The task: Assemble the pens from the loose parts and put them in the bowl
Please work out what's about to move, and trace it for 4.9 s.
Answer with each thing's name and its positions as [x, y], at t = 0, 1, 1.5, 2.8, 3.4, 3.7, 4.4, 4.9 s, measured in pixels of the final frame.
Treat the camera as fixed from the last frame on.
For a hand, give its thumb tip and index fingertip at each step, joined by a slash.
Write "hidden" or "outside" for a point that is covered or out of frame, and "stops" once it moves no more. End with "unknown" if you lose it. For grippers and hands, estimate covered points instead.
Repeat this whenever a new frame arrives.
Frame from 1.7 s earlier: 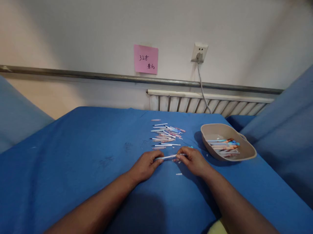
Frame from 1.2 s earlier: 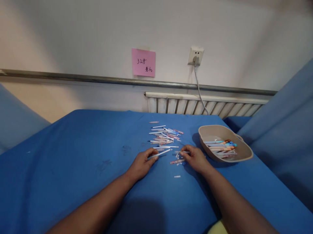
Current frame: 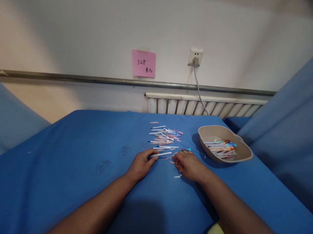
white pen refill with pale grey front barrel: [161, 155] [160, 152] [164, 155] [166, 165] [164, 165] [164, 165] [164, 163] [158, 149]
left hand: [157, 157]/[160, 156] [158, 156]/[160, 154] [159, 158]/[162, 157] [165, 169]/[168, 166] [165, 167]/[168, 167] [165, 168]/[168, 167] [162, 165]/[165, 168] [157, 153]/[158, 154]
right hand: [178, 164]/[175, 163] [178, 152]/[178, 151] [176, 157]/[174, 156] [172, 166]/[170, 167] [173, 166]/[173, 167] [172, 166]/[173, 167] [175, 163]/[175, 164] [178, 158]/[178, 159]

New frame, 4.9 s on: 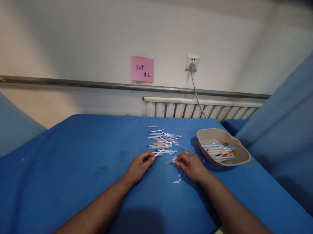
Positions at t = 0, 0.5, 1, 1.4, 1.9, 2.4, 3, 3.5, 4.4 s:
white pen refill with pale grey front barrel: [157, 154] [156, 151] [155, 151] [155, 151] [157, 152] [162, 161] [164, 168] stops
left hand: [156, 158]/[157, 159] [155, 155]/[155, 157] [154, 155]/[154, 156] [153, 155]/[154, 157] [154, 156]/[155, 158] [159, 163]/[162, 166] [163, 173]/[167, 164] [165, 174]/[168, 172] [166, 175]/[171, 172]
right hand: [177, 162]/[177, 163] [179, 157]/[178, 159] [172, 151]/[166, 150] [167, 148]/[164, 148] [177, 149]/[175, 149] [180, 158]/[175, 158] [175, 167]/[170, 166] [174, 169]/[169, 169] [173, 169]/[170, 171]

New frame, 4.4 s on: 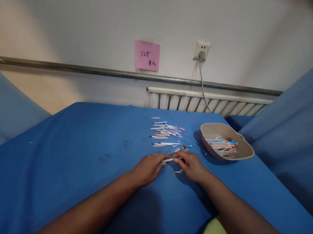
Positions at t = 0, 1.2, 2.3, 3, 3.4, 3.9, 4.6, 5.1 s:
white pen refill with pale grey front barrel: [167, 160] [160, 149] [160, 151] [158, 149] [157, 149] [149, 142] [151, 144] [152, 144]
light blue upper pen barrel: hidden hidden hidden hidden hidden [172, 127] [172, 127] [175, 134]
left hand: [167, 164]/[172, 162] [164, 150]/[163, 150] [167, 153]/[167, 154] [165, 151]/[162, 150] [162, 149]/[160, 149] [149, 141]/[149, 141] [152, 142]/[150, 142] [152, 142]/[151, 142]
right hand: [175, 159]/[172, 161] [170, 160]/[171, 160] [172, 157]/[172, 164] [169, 154]/[171, 163] [168, 155]/[170, 162] [177, 150]/[178, 154] [175, 131]/[174, 128] [173, 127]/[173, 125]

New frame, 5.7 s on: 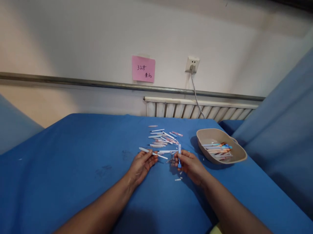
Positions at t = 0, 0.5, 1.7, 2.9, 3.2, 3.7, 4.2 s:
light blue upper pen barrel: [179, 156] [172, 157] [169, 164] [166, 161] stops
left hand: [153, 151]/[152, 151] [150, 150]/[151, 150] [163, 159]/[163, 157] [160, 156]/[158, 151] [160, 157]/[159, 150] [162, 160]/[159, 152] [163, 163]/[160, 152]
right hand: [177, 155]/[175, 157] [173, 160]/[171, 164] [168, 165]/[167, 171] [169, 163]/[168, 171] stops

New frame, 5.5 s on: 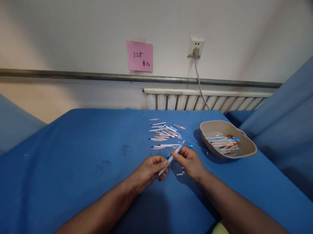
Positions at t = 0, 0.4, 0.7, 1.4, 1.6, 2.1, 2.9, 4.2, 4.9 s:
white pen refill with pale grey front barrel: [164, 169] [163, 171] [161, 164] [164, 161] [164, 161] [163, 162] [165, 159] [160, 165] [194, 145]
light blue upper pen barrel: [177, 151] [174, 153] [168, 150] [175, 152] [175, 152] [175, 154] [176, 150] [169, 145] [204, 140]
left hand: [169, 162]/[168, 168] [170, 162]/[169, 167] [168, 159]/[165, 161] [169, 163]/[166, 164] [169, 162]/[166, 163] [169, 162]/[164, 163] [168, 159]/[167, 164] [167, 155]/[167, 163] [173, 163]/[172, 166]
right hand: [173, 154]/[174, 157] [170, 156]/[171, 159] [181, 152]/[184, 145] [186, 140]/[179, 146] [185, 139]/[178, 147] [184, 141]/[177, 149] [190, 138]/[177, 146] [174, 159]/[168, 154] [208, 142]/[205, 141]

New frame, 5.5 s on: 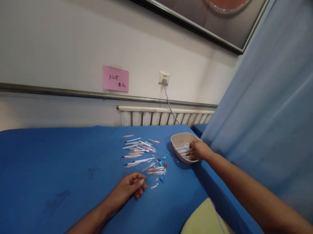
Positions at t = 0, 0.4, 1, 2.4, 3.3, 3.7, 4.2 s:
white pen refill with dark tip: [134, 162] [134, 162] [134, 162] [134, 162] [139, 167] [140, 165] [144, 178]
pale pink front pen barrel: [131, 166] [131, 166] [131, 166] [137, 172] [126, 171] [126, 176] [142, 184]
left hand: [148, 179]/[147, 181] [142, 174]/[142, 175] [133, 170]/[135, 168] [136, 172]/[134, 174] [130, 171]/[129, 170] [130, 174]/[132, 171] [150, 186]/[147, 190]
right hand: [193, 150]/[191, 148] [167, 153]/[165, 154] [161, 163]/[159, 164] [155, 165]/[151, 163] [146, 170]/[145, 167] [146, 165]/[146, 165] [151, 191]/[148, 191]

